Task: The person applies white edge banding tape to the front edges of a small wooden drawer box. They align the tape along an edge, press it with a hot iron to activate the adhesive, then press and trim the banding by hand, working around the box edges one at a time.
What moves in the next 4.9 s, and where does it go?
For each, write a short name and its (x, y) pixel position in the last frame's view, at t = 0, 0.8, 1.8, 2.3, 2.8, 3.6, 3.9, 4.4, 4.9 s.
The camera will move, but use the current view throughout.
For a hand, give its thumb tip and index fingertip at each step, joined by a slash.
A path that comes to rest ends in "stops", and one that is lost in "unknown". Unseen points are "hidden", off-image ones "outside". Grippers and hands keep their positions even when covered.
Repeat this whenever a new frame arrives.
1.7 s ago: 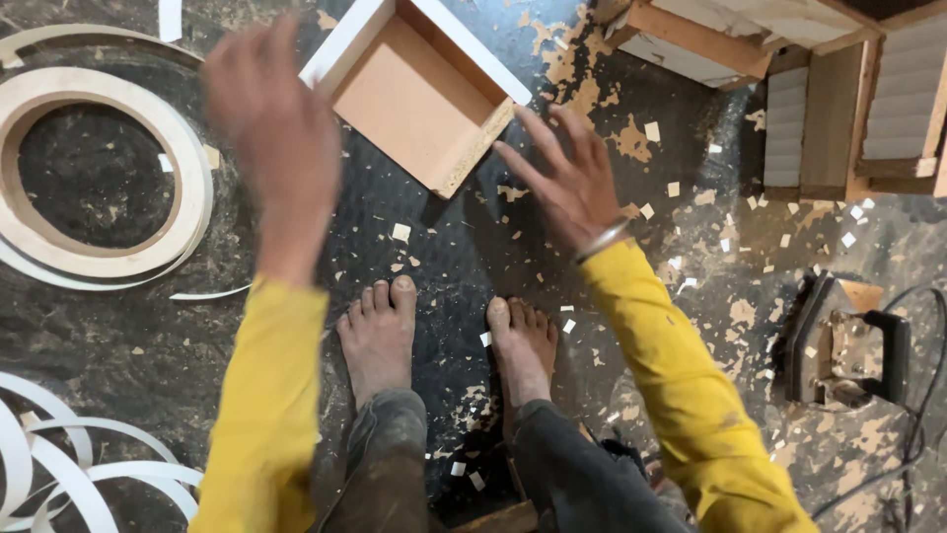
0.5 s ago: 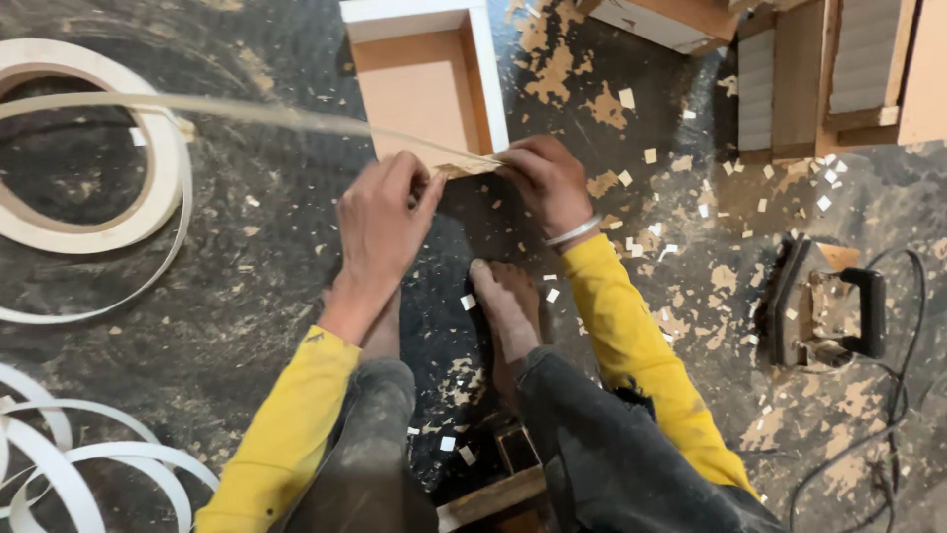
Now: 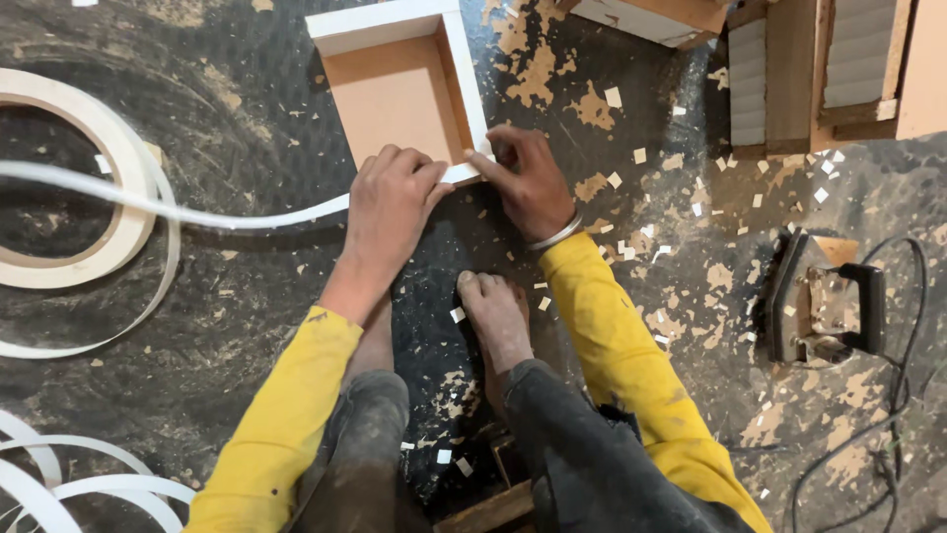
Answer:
wooden drawer box with white-banded edges: (402, 98) (385, 118) (388, 119) (380, 124) (384, 119) (407, 99) stops
white edge banding strip: (259, 221) (241, 217) (234, 215) (224, 216) (215, 213) (230, 215) (193, 217) (189, 216) (200, 231)
electric clothes iron: (823, 299) (823, 299) (823, 299) (823, 299) (791, 300) (528, 202) (507, 199) (444, 191) (460, 193)
left hand: (448, 192)/(443, 175) (425, 224)/(422, 202) (418, 219)/(413, 195) (373, 231)/(371, 209) (371, 228)/(375, 204) (417, 207)/(412, 184) (387, 210)/(378, 184) (364, 224)/(369, 187) (367, 206)/(369, 193)
right hand: (498, 176)/(471, 152) (462, 220)/(461, 190) (451, 217)/(445, 197) (503, 248)/(498, 216) (454, 328)/(448, 327) (506, 199)/(530, 173) (470, 194)/(505, 175) (398, 181)/(441, 167) (436, 188)/(471, 167)

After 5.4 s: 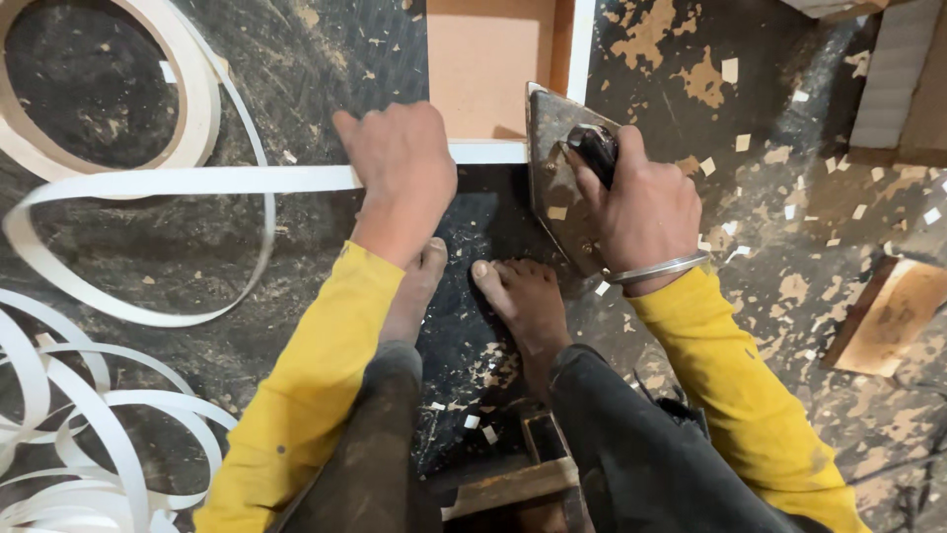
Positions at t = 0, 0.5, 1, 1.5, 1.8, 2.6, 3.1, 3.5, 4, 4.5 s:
wooden drawer box with white-banded edges: (500, 62) (500, 62) (500, 62) (502, 50) (499, 54) (500, 63) (498, 57) (487, 33) (504, 55) (504, 37)
white edge banding strip: (266, 179) (185, 244) (197, 219) stops
electric clothes iron: (580, 170) (538, 158) (475, 132) (696, 230) (881, 315) (910, 329) stops
left hand: (422, 151)/(420, 144) (353, 162)/(348, 158) (341, 185)/(335, 152) (470, 172)/(472, 142) (468, 171)/(471, 144) (476, 176)/(475, 147) (473, 132)/(468, 110) (453, 71)/(442, 77) (454, 55)/(458, 72) (461, 60)/(454, 81)
right hand: (577, 170)/(620, 154) (533, 160)/(573, 134) (446, 143)/(491, 126) (653, 208)/(667, 185) (495, 299)/(482, 281) (545, 180)/(544, 153) (518, 184)/(523, 109) (491, 91)/(531, 25) (622, 83)/(623, 34) (495, 75)/(525, 28)

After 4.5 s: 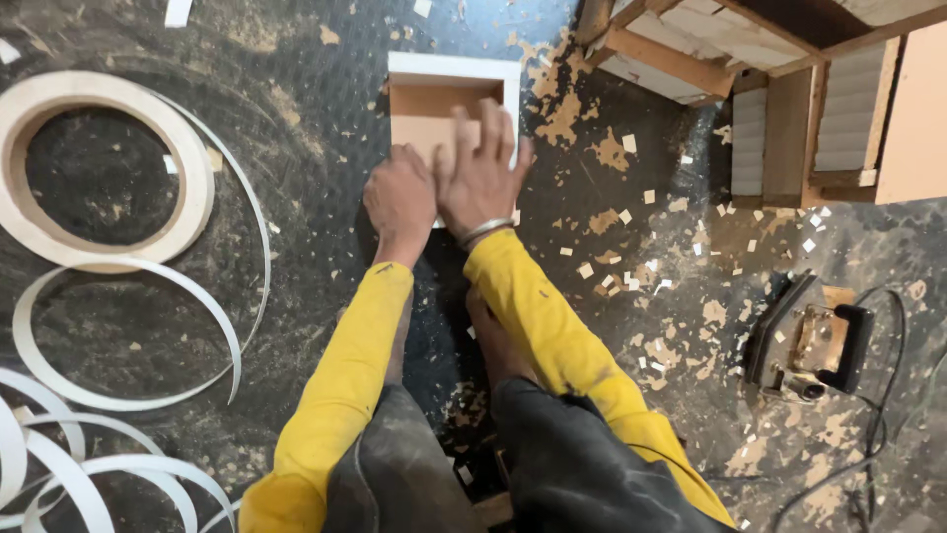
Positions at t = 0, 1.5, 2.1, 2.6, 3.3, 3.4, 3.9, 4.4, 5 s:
wooden drawer box with white-banded edges: (450, 126) (443, 146) (444, 157) (479, 100) outside outside outside hidden hidden
wooden drawer box with raw chipboard edges: hidden hidden hidden hidden hidden hidden hidden (585, 205) (452, 184)
left hand: (416, 144)/(411, 161) (483, 199)/(472, 198) (457, 256)/(471, 228) (466, 167)/(474, 131) (308, 323)/(305, 304) (304, 325)/(300, 306) (327, 342)/(326, 320) (294, 305)/(258, 278) (381, 292)/(383, 276)
right hand: (444, 155)/(465, 120) (500, 219)/(508, 221) (559, 244)/(563, 254) (542, 243)/(556, 242) (479, 300)/(474, 271) (477, 305)/(472, 276) (479, 305)/(475, 285) (622, 257)/(576, 220) (485, 265)/(496, 229)

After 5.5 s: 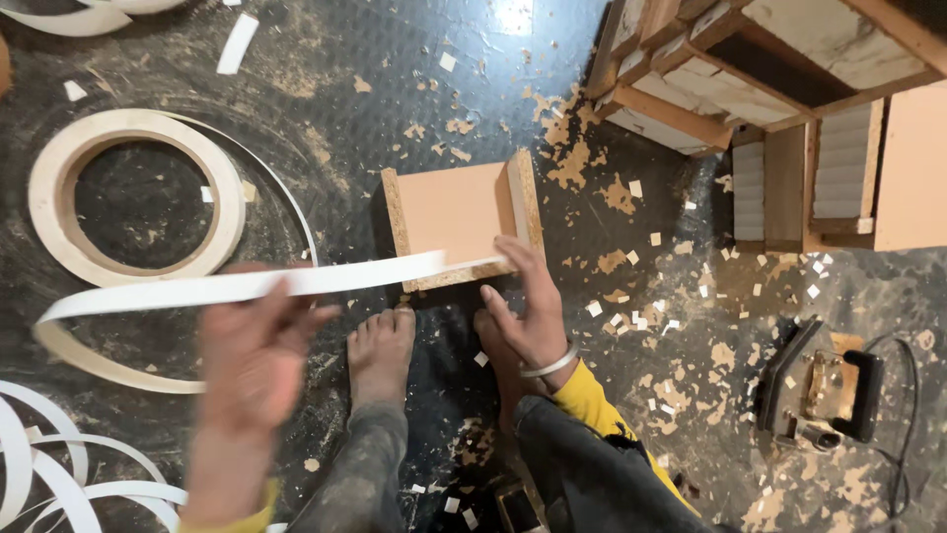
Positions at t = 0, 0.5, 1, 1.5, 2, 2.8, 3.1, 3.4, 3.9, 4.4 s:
white edge banding strip: (222, 287) (327, 265) (326, 295) (335, 274) (333, 281) (335, 283) (337, 282) (340, 282) (339, 281) (307, 292)
electric clothes iron: (817, 385) (817, 385) (817, 385) (817, 385) (817, 385) (817, 385) (817, 385) (799, 385) (588, 299) (547, 280)
left hand: (283, 295)/(275, 284) (480, 301)/(478, 277) (474, 299)/(481, 276) (471, 298)/(477, 289) (471, 289)/(473, 273) (468, 297)/(474, 268) (463, 296)/(473, 269) (473, 294)/(475, 278) (489, 283)/(485, 274) (443, 288)/(438, 276)
right hand: (486, 291)/(494, 249) (519, 279)/(517, 250) (508, 295)/(513, 269) (509, 310)/(518, 282) (523, 286)/(523, 268) (518, 281)/(513, 267) (458, 356)/(449, 341) (463, 359)/(454, 349) (593, 289)/(620, 277) (515, 266)/(551, 254)

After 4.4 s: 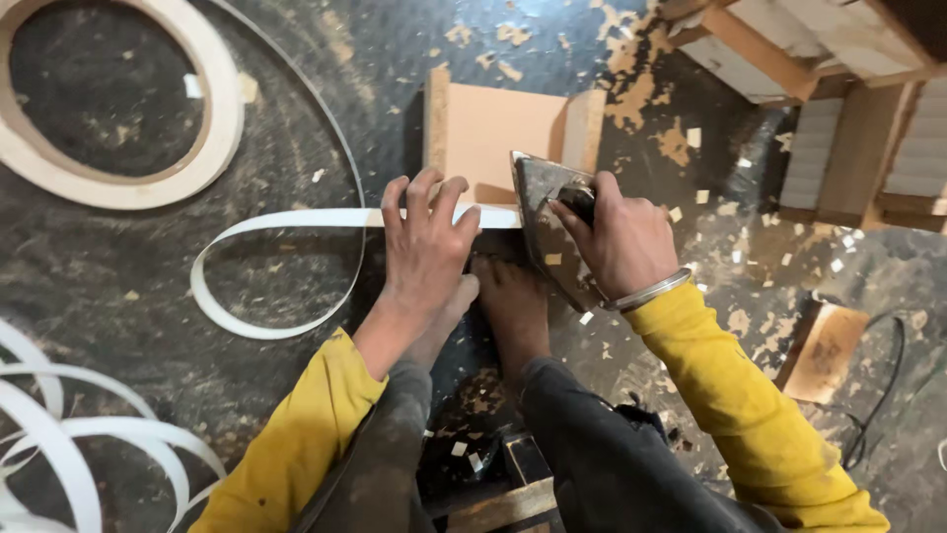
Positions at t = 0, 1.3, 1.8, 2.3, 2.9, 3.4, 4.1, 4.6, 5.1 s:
wooden drawer box with raw chipboard edges: (507, 145) (510, 147) (510, 147) (510, 147) (510, 147) (510, 147) (497, 154) (494, 161) (483, 160)
white edge banding strip: (311, 218) (283, 201) (242, 214) (249, 226) (281, 398) (154, 327) (366, 210) stops
electric clothes iron: (562, 225) (470, 190) (538, 207) (542, 211) (502, 209) (479, 200) (804, 345) (915, 383) (915, 383)
scorched wooden block: (823, 351) (823, 351) (823, 351) (823, 351) (823, 351) (823, 351) (823, 351) (899, 335) (892, 336)
left hand: (471, 228)/(467, 215) (404, 233)/(415, 212) (414, 224)/(396, 214) (405, 222)/(387, 209) (291, 214)/(286, 218) (227, 210)/(226, 193) (467, 242)/(475, 210) (462, 247)/(460, 225) (447, 242)/(448, 216)
right hand: (556, 212)/(596, 202) (443, 189)/(490, 177) (535, 183)/(581, 176) (548, 187)/(592, 183) (467, 214)/(508, 200) (398, 183)/(407, 173) (484, 354)/(465, 338) stops

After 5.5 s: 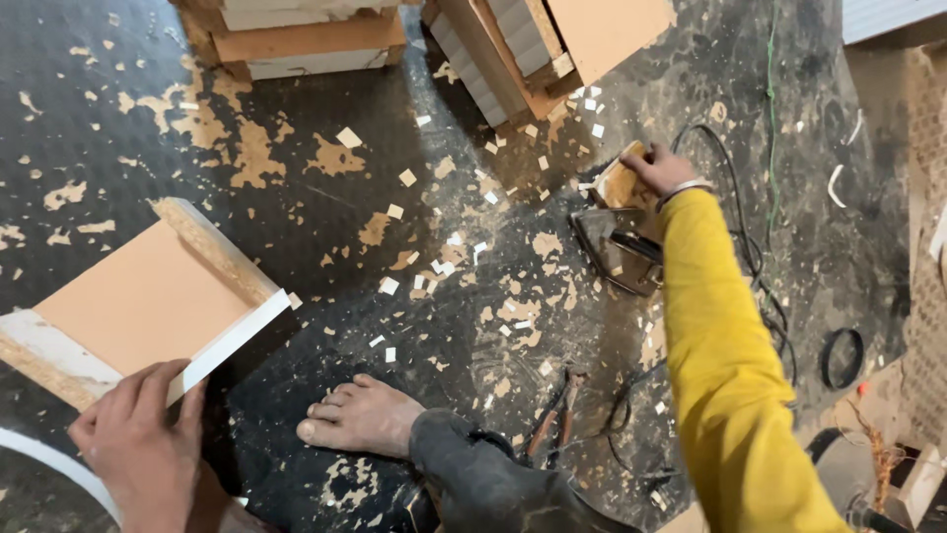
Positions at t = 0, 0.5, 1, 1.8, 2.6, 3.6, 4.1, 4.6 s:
wooden drawer box with raw chipboard edges: (145, 308) (145, 308) (148, 310) (142, 306) (154, 283) (155, 307) (162, 308) (155, 294)
electric clothes iron: (621, 249) (597, 264) (499, 312) (501, 304) outside (603, 230) (567, 250) (567, 250)
scorched wooden block: (621, 181) (562, 249) stops
left hand: (198, 384)/(176, 378) (192, 392)/(172, 386) (196, 394)/(177, 386) (205, 387)/(182, 385) (204, 349)/(187, 335) (206, 377)/(191, 362) (222, 375)/(206, 354) (202, 372)/(189, 340)
right hand: (334, 435)/(305, 427) (343, 436)/(315, 427) (492, 293)/(496, 270) (530, 302)/(554, 249) outside/(596, 492) (602, 179)/(626, 183) (338, 307)/(308, 268) (269, 325)/(243, 305)

